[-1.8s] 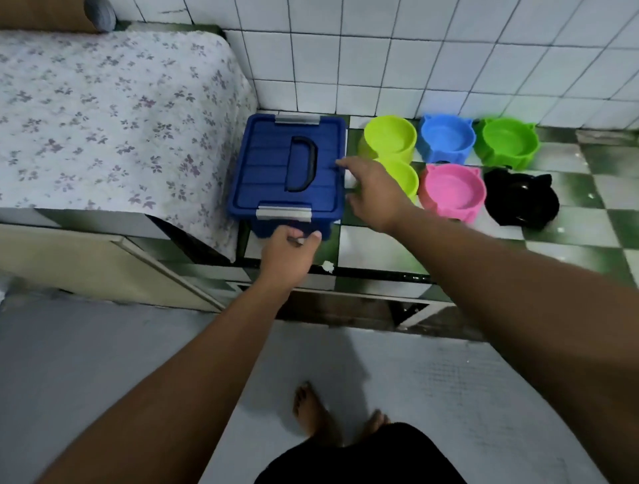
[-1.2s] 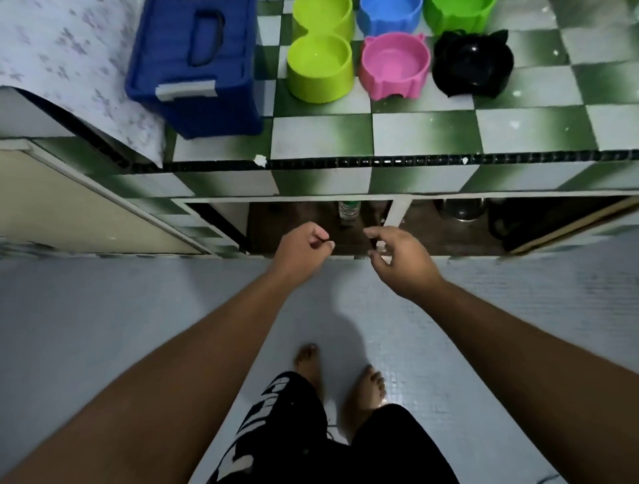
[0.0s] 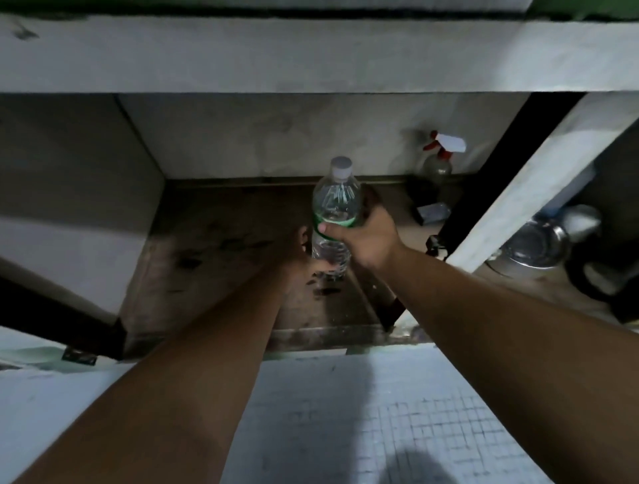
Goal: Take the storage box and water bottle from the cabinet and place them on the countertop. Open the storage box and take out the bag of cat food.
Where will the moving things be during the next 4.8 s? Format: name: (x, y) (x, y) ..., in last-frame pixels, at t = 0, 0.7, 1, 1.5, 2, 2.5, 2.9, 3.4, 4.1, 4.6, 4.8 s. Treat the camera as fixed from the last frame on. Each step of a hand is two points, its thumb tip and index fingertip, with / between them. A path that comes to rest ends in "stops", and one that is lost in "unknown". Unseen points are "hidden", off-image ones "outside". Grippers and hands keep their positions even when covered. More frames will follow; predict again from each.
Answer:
clear water bottle with green label: (336, 220) (337, 253) (363, 335) hidden hidden hidden hidden hidden hidden hidden hidden
left hand: (338, 270)/(312, 233) (336, 296)/(327, 270) (358, 375)/(327, 325) unknown
right hand: (318, 229)/(341, 211) (312, 271)/(343, 223) (325, 337)/(365, 263) unknown

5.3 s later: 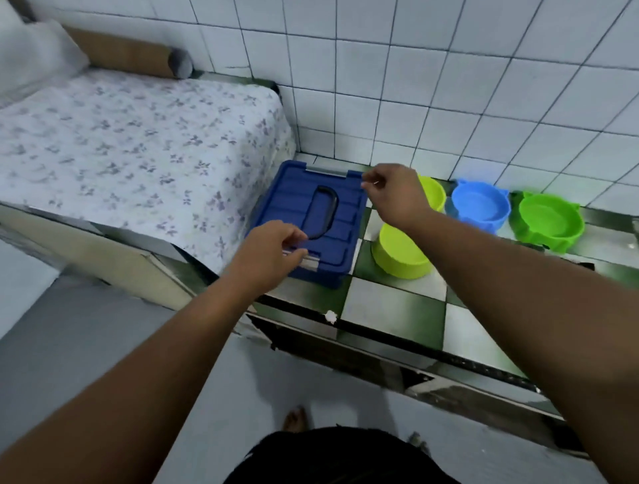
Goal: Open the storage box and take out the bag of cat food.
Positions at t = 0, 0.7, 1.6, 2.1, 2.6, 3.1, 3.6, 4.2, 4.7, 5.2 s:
grey box latch: (304, 261) (300, 262) (299, 267) (297, 272) (295, 275) (295, 273) (296, 272) (294, 273) (283, 267) (286, 270)
left hand: (302, 252)/(301, 242) (291, 261)/(293, 251) (291, 265)/(286, 258) (283, 266)/(280, 262) (281, 264)/(276, 270) (281, 263)/(279, 265) (280, 262)/(277, 264) (282, 265)/(275, 266) (284, 265)/(288, 277) (283, 259)/(287, 265)
right hand: (366, 185)/(365, 183) (346, 175)/(339, 167) (343, 172)/(337, 165) (346, 169)/(344, 171) (339, 165)/(344, 173) (339, 165)/(345, 173) (345, 161)/(358, 152) (292, 279)/(293, 261) (297, 268)/(299, 263) (290, 268)/(299, 254)

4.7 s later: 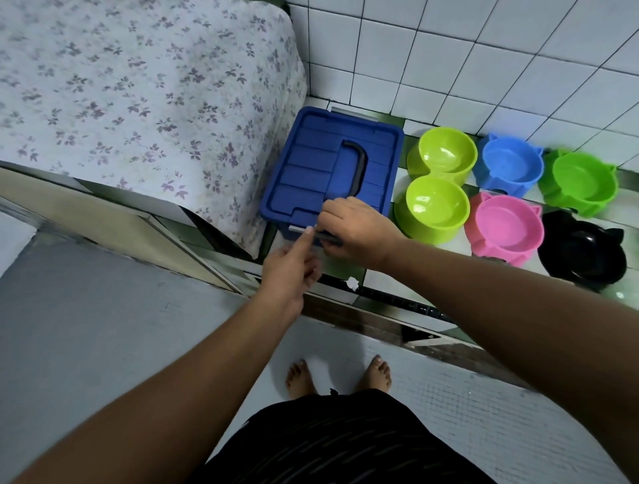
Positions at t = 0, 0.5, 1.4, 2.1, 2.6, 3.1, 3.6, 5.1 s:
left hand: (310, 231)/(313, 244) (308, 225)/(311, 230) (299, 240)/(306, 235) (306, 230)/(306, 232) (315, 228)/(311, 221) (307, 246)/(299, 237) (313, 231)/(308, 233) (310, 234)/(309, 226)
right hand: (325, 235)/(327, 228) (321, 236)/(329, 220) (352, 204)/(343, 202) (351, 203)/(344, 199) (349, 188)/(346, 188) stops

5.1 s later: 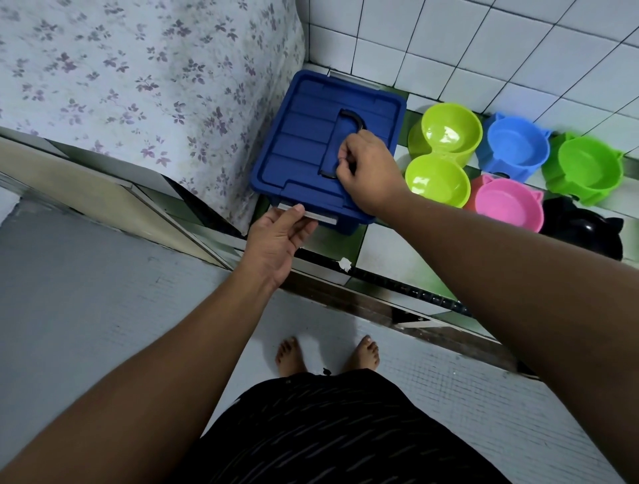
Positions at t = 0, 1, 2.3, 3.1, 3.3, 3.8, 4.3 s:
left hand: (303, 211)/(301, 203) (303, 208)/(298, 208) (304, 206)/(298, 205) (302, 204)/(297, 200) (302, 206)/(294, 202) (269, 180)/(263, 185) (260, 170)/(253, 167)
right hand: (347, 160)/(345, 161) (346, 158)/(345, 159) (346, 156)/(345, 158) (346, 155)/(344, 156) (346, 153)/(344, 155) (350, 144)/(348, 143) (392, 120)/(395, 120)

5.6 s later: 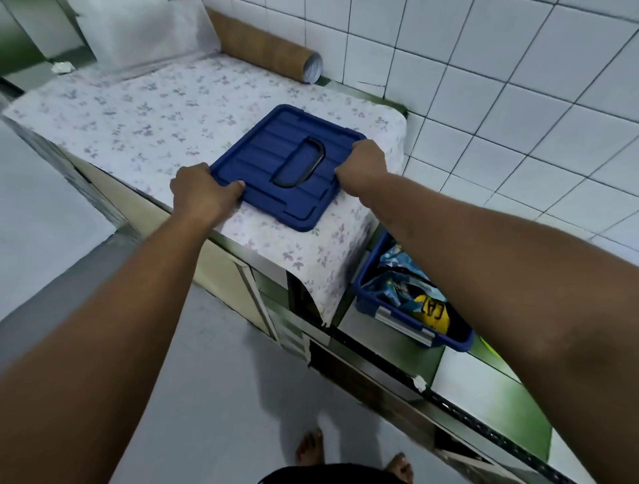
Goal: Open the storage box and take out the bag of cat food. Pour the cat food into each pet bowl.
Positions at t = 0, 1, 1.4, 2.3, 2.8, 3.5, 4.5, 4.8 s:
light blue cat food bag: (401, 267) (425, 265) (429, 266) (429, 258) (428, 255) (435, 251) (575, 227) outside
left hand: (243, 181)/(222, 189) (396, 268)/(403, 256) (416, 235)/(413, 239) (413, 219)/(410, 220) (420, 239)/(416, 216) (404, 218)/(416, 212) (460, 226)/(469, 222) (594, 288)/(596, 253)
right hand: (347, 168)/(350, 167) (438, 295)/(440, 281) (460, 261)/(460, 259) (463, 258)/(458, 235) (463, 271)/(461, 263) (494, 270)/(479, 251) outside outside

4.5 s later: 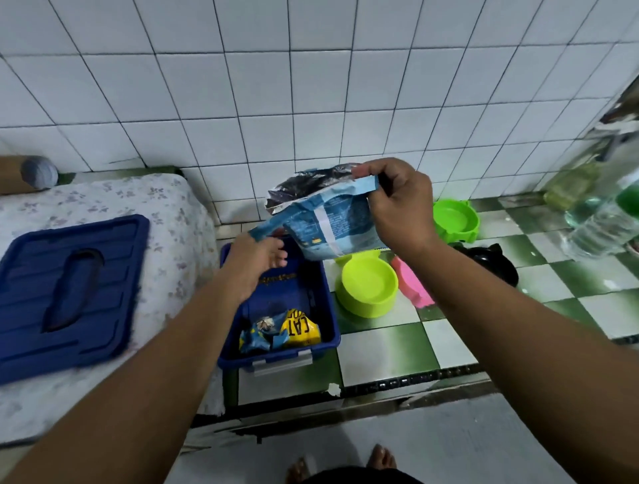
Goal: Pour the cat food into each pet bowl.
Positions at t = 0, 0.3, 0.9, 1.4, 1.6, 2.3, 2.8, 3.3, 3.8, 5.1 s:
light blue cat food bag: (329, 215) (393, 197) (485, 196) (478, 196) (472, 198) (464, 198) (458, 199) (456, 197) (457, 196) (465, 196)
left hand: (277, 245)/(283, 236) (379, 237)/(368, 211) (480, 216)/(467, 210) (477, 209)/(461, 211) (478, 212)/(461, 215) (466, 208)/(460, 212) (463, 205)/(456, 214) (461, 204)/(457, 210) (458, 203)/(460, 212) (458, 204)/(453, 211)
right hand: (378, 189)/(359, 173) (446, 174)/(433, 156) (528, 170)/(507, 159) (503, 161)/(480, 159) (493, 162)/(471, 161) (471, 161)/(459, 162) (463, 159)/(444, 161) (459, 159)/(442, 161) (458, 160)/(440, 162) (476, 159)/(462, 161)

